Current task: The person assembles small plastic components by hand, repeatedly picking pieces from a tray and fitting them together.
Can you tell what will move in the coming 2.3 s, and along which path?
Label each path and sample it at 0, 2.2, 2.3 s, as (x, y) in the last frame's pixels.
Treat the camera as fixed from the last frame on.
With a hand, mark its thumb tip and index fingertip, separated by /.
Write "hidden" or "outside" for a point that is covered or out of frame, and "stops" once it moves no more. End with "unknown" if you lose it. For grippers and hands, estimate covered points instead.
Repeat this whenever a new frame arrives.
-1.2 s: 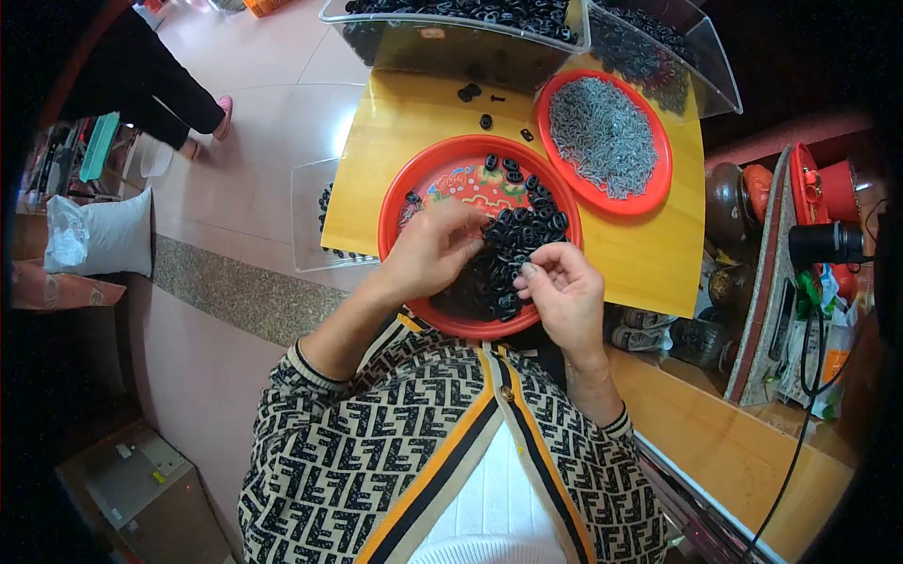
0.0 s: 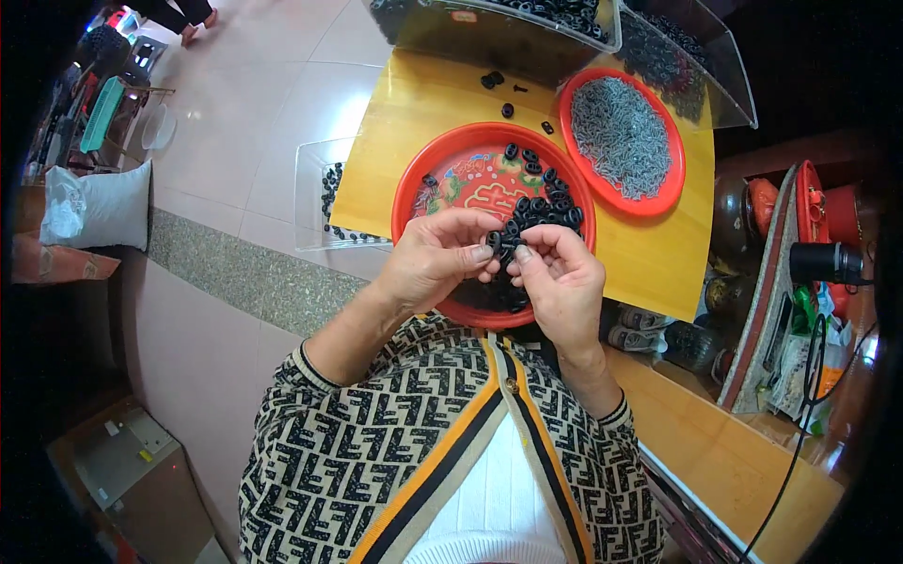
left hand: (485, 251)/(498, 224) (497, 265)/(510, 245) (497, 264)/(511, 244)

